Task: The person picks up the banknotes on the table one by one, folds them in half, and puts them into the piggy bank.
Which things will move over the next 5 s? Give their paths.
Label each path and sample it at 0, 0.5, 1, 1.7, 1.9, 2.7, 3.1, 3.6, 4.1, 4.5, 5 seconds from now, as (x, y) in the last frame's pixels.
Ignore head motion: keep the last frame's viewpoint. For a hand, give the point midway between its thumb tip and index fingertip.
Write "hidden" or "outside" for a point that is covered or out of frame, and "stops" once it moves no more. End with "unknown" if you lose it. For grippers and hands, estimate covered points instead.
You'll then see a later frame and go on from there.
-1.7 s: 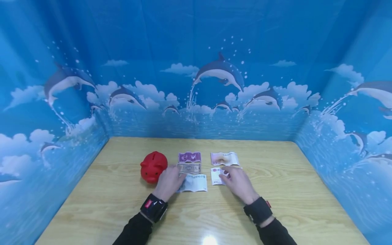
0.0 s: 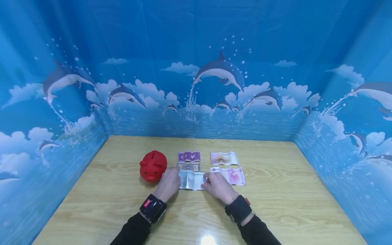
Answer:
pale blue banknote: (192, 180) (192, 178) (194, 171) (197, 167) (196, 166) (196, 165) (196, 167) (196, 165) (195, 166) (196, 164) (197, 164)
left hand: (177, 174) (178, 169) (179, 164) (180, 163) (178, 161) (181, 159) (182, 158) (182, 159) (181, 161) (183, 158) (188, 161)
right hand: (201, 184) (200, 179) (204, 169) (212, 166) (208, 164) (206, 164) (205, 164) (207, 161) (202, 164) (205, 159) (202, 161)

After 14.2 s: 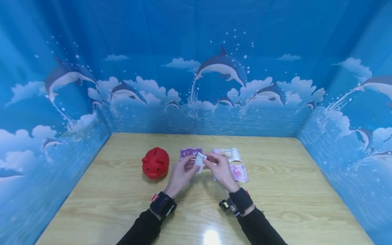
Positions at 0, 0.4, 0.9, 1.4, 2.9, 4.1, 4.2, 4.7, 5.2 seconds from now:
pale blue banknote: (200, 161) (200, 161) (200, 162) (200, 163) (202, 161) (200, 161) (200, 160) (198, 160) (193, 157)
left hand: (198, 162) (199, 163) (200, 163) (200, 163) (199, 165) (197, 166) (196, 166) (188, 161) (171, 158)
right hand: (202, 158) (202, 158) (202, 158) (202, 158) (204, 156) (197, 162) (196, 162) (193, 162) (189, 159)

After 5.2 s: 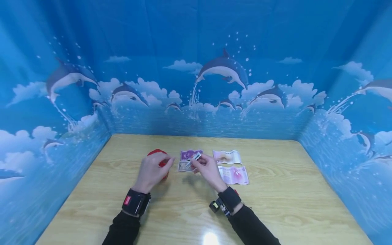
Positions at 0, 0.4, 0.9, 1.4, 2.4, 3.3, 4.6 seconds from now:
pale blue banknote: (194, 159) (192, 159) (190, 157) (183, 156) (172, 151) (163, 149) (157, 147)
left hand: (172, 160) (161, 160) (157, 157) stops
right hand: (191, 161) (189, 161) (187, 160) (180, 157) (168, 151) (160, 150) (153, 150)

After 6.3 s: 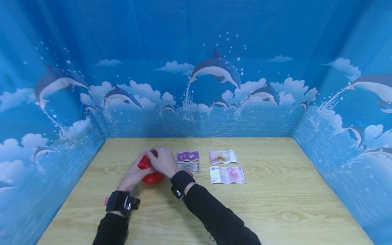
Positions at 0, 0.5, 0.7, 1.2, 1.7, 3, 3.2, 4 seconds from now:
right hand: (146, 152) (146, 153) (147, 153) (147, 155) (146, 156) (148, 156) (149, 156) (168, 157)

